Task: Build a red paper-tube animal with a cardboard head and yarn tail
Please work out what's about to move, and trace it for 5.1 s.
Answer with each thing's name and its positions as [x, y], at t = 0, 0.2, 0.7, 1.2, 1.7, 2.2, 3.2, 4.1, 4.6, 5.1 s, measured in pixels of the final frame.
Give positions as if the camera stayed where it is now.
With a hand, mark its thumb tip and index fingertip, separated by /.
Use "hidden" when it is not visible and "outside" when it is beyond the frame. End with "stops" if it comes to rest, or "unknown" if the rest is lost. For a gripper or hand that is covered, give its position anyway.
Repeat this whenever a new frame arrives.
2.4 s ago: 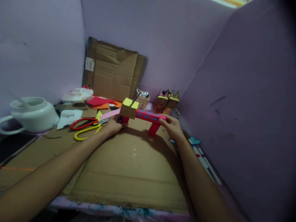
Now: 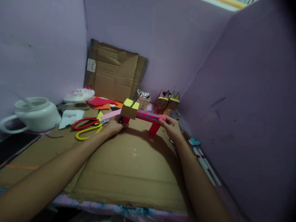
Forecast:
red paper-tube animal with cardboard head: [141, 115] [141, 115] [142, 115] [141, 115] [141, 115] [147, 107] [151, 95] [140, 102] [152, 104] [141, 117]
left hand: [128, 125]/[128, 120] [127, 125]/[128, 120] [127, 125]/[128, 121] [128, 125]/[128, 121] [129, 125]/[127, 121] [130, 110]/[128, 108] [143, 126]/[139, 118] [143, 128]/[140, 126] [114, 127]/[117, 126] [127, 125]/[127, 118]
right hand: [159, 120]/[157, 118] [158, 120]/[157, 118] [159, 120]/[157, 118] [158, 120]/[157, 118] [158, 120]/[157, 118] [164, 115]/[161, 116] [163, 115]/[159, 114] [153, 121]/[149, 118] [172, 113]/[168, 111] [159, 121]/[158, 118]

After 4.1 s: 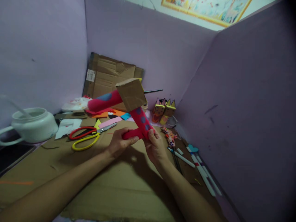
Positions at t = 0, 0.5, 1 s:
red paper-tube animal with cardboard head: [137, 111] [148, 112] [138, 125]
left hand: [140, 137]/[137, 134] [112, 136]/[115, 135] [125, 134]/[125, 126]
right hand: [150, 130]/[146, 127] [168, 121]/[165, 119] [156, 130]/[155, 125]

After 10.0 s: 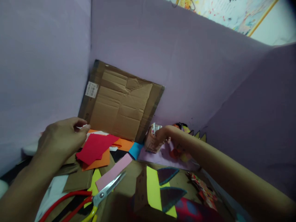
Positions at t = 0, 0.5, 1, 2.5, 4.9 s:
white plastic tissue packet: [31, 149] [31, 149] [31, 149] [82, 115] [73, 127]
left hand: [87, 125]/[84, 126] [51, 112]/[55, 111] [108, 152]/[107, 148] unknown

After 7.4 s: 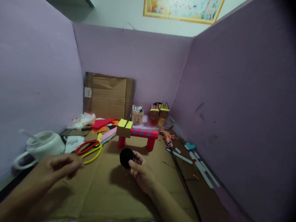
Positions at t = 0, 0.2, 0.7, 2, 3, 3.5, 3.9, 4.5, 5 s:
black yarn ball: [127, 158] [120, 159] [118, 162] [104, 159] [107, 159] [109, 172] [113, 178] [113, 173] [116, 174]
left hand: [85, 159]/[85, 163] [124, 157]/[124, 148] [125, 157]/[125, 156] [107, 145]/[107, 151] [114, 145]/[112, 152] [122, 159]/[119, 170] [127, 167]/[128, 174] [125, 160]/[123, 168] [128, 162]/[127, 170]
right hand: [129, 162]/[130, 152] [120, 169]/[125, 156] [130, 160]/[133, 162] [145, 163]/[143, 165] [161, 156]/[160, 169] [137, 180]/[129, 184] [137, 173]/[129, 171] [140, 155]/[139, 156] [139, 155]/[138, 154]

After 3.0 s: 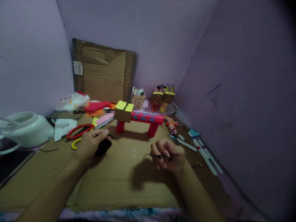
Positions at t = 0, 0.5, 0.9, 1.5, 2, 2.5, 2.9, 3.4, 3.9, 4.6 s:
black yarn ball: [103, 146] [105, 161] [110, 168] [110, 162] [113, 164] [114, 166] [112, 165] [113, 168] [113, 164] [117, 155]
left hand: [111, 131]/[109, 138] [120, 146]/[118, 158] [127, 155]/[127, 163] [124, 148]/[122, 156] [128, 150]/[126, 158] [130, 152]/[128, 161] [127, 151]/[130, 158] [130, 154]/[130, 163] [128, 150]/[132, 156] [130, 148]/[126, 154]
right hand: [171, 145]/[168, 160] [139, 171]/[129, 174] [139, 164]/[129, 160] [142, 143]/[140, 143] [140, 142]/[139, 141] [129, 156]/[128, 151] [179, 210]/[183, 219] [134, 158]/[132, 149] [227, 208]/[205, 195] [125, 151]/[128, 153]

